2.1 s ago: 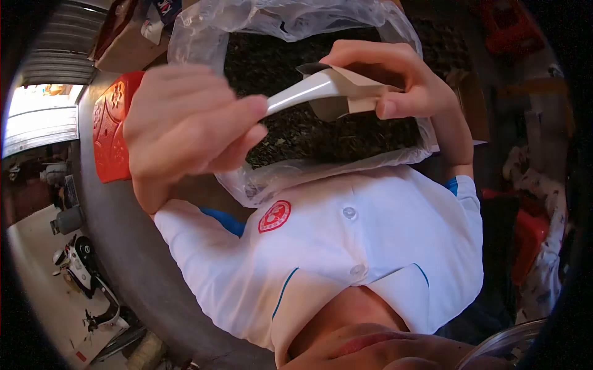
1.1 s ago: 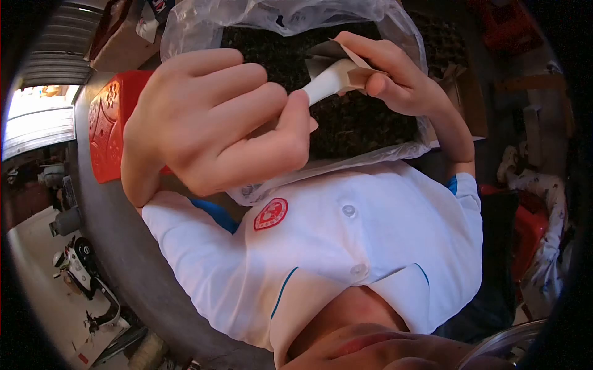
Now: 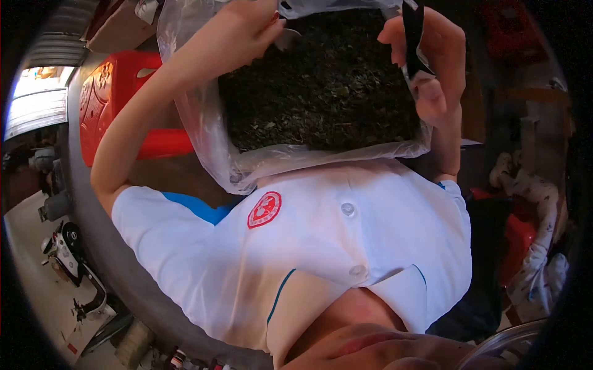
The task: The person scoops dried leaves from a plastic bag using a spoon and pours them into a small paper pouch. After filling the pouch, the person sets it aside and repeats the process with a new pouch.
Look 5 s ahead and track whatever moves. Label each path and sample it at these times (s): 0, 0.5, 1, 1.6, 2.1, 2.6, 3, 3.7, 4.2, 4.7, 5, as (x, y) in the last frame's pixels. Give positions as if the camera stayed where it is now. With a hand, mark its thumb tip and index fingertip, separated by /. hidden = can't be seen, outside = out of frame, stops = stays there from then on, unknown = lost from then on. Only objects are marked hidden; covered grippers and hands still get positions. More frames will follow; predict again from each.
white spoon with red print: (283, 35) (325, 57) (249, 56) (222, 51) (225, 56) (233, 60) (229, 56) (236, 44) (270, 52) (271, 48) (272, 46)
brown paper pouch: (415, 46) (404, 45) (372, 37) (350, 42) (353, 46) (351, 54) (352, 56) (340, 49) (341, 52) (341, 49) (345, 45)
left hand: (283, 26)/(270, 26) (328, 45)/(321, 59) (228, 46)/(227, 65) (176, 49)/(188, 60) (177, 51)/(188, 64) (192, 50)/(200, 67) (183, 44)/(196, 55) (204, 33)/(214, 38) outside/(218, 18) outside/(235, 0) outside/(201, 1)
right hand: (409, 103)/(413, 15) (390, 98)/(418, 20) (377, 69)/(377, 9) (358, 76)/(346, 16) (359, 79)/(350, 18) (358, 85)/(343, 26) (358, 86)/(344, 22) (341, 78)/(326, 16) (338, 76)/(335, 25) (335, 72)/(339, 19) (335, 72)/(338, 15)

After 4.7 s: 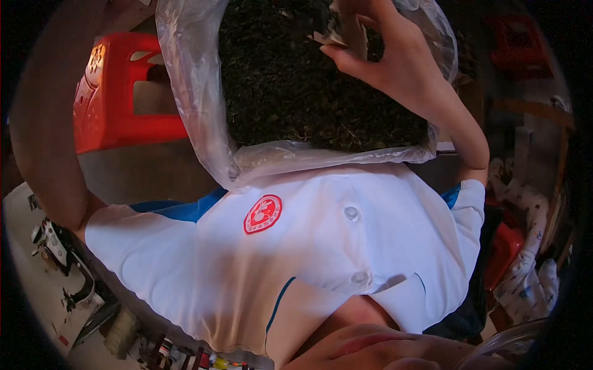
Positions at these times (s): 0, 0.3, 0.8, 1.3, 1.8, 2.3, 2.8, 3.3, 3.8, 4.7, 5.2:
white spoon with red print: (264, 20) (266, 20) (267, 20) (273, 26) (228, 4) outside outside outside outside (211, 8) (268, 51)
brown paper pouch: (346, 30) (351, 25) (334, 11) (380, 19) (373, 18) (365, 25) (363, 23) (367, 17) (373, 14) (339, 21) (353, 15)
left hand: outside outside (257, 16)/(243, 11) (240, 7)/(238, 22) outside/(171, 6) outside outside unknown
right hand: (337, 55)/outside (337, 54)/outside (343, 36)/outside (379, 44)/outside (363, 46)/outside (359, 47)/outside (364, 48)/outside (367, 41)/outside (375, 41)/outside (348, 50)/outside (354, 38)/outside

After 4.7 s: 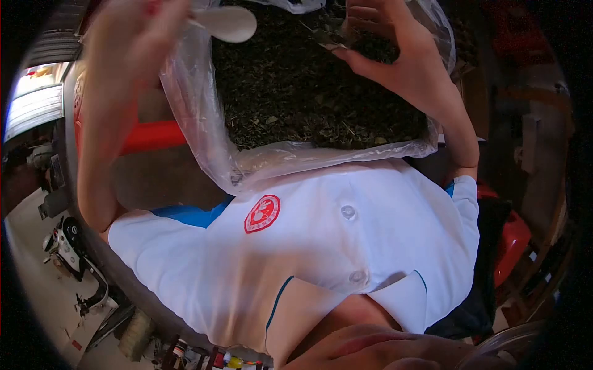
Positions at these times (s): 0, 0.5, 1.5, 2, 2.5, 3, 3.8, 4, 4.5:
white spoon with red print: (209, 20) (271, 61) (222, 43) (198, 29) (237, 28) (236, 14) (272, 13) (268, 10) (273, 2)
brown paper pouch: (339, 28) (353, 21) (347, 27) (346, 30) (348, 40) (340, 33) (347, 31) stops
left hand: (174, 7)/(173, 6) (268, 38)/(260, 55) (172, 39)/(183, 44) (123, 40)/(141, 41) (188, 16)/(199, 21) outside outside outside (137, 2)/outside
right hand: (350, 56)/outside (355, 45)/outside (357, 60)/(364, 27) (352, 64)/(357, 32) (348, 69)/(352, 18) (345, 62)/outside (347, 60)/outside stops

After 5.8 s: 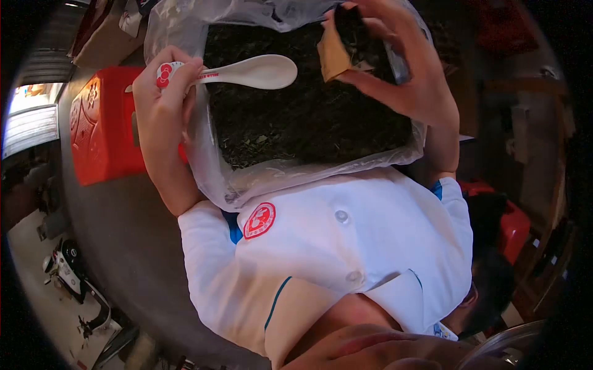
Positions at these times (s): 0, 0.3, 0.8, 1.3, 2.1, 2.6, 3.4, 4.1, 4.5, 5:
white spoon with red print: (232, 73) (230, 70) (231, 61) (234, 60) (223, 64) (241, 73) (236, 73) (231, 72) (231, 76) (225, 48)
brown paper pouch: (347, 46) (390, 40) (465, 77) (442, 84) hidden hidden hidden hidden hidden hidden
brown paper pouch: hidden hidden hidden hidden hidden hidden hidden (235, 2) outside (444, 73)
left hand: (195, 56)/(195, 72) (193, 61)/(194, 75) (190, 57)/(193, 67) (190, 57)/(196, 64) (189, 66)/(191, 77) (213, 72)/(207, 86) (224, 75)/(214, 87) (223, 75)/(215, 87) (219, 75)/(213, 88) (224, 48)/(211, 48)
right hand: (346, 72)/outside (388, 73)/outside (472, 75)/(495, 62) (443, 84)/(456, 76) (471, 60)/(492, 52) outside outside (260, 14)/(214, 3) outside (427, 66)/(419, 13)

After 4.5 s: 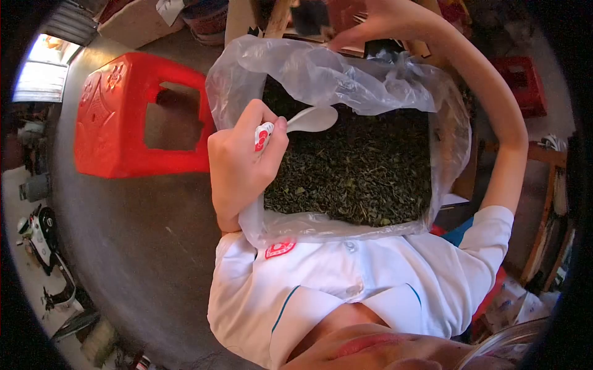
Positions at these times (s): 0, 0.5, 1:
white spoon with red print: (292, 125) (296, 102) (326, 114)
brown paper pouch: (329, 17) (448, 176) (439, 148)
left hand: (282, 121)/(273, 131) (296, 102)/(283, 97) (331, 99)/(319, 110)
right hand: (336, 49)/(301, 10) (439, 168)/(448, 137) (422, 161)/(438, 120)

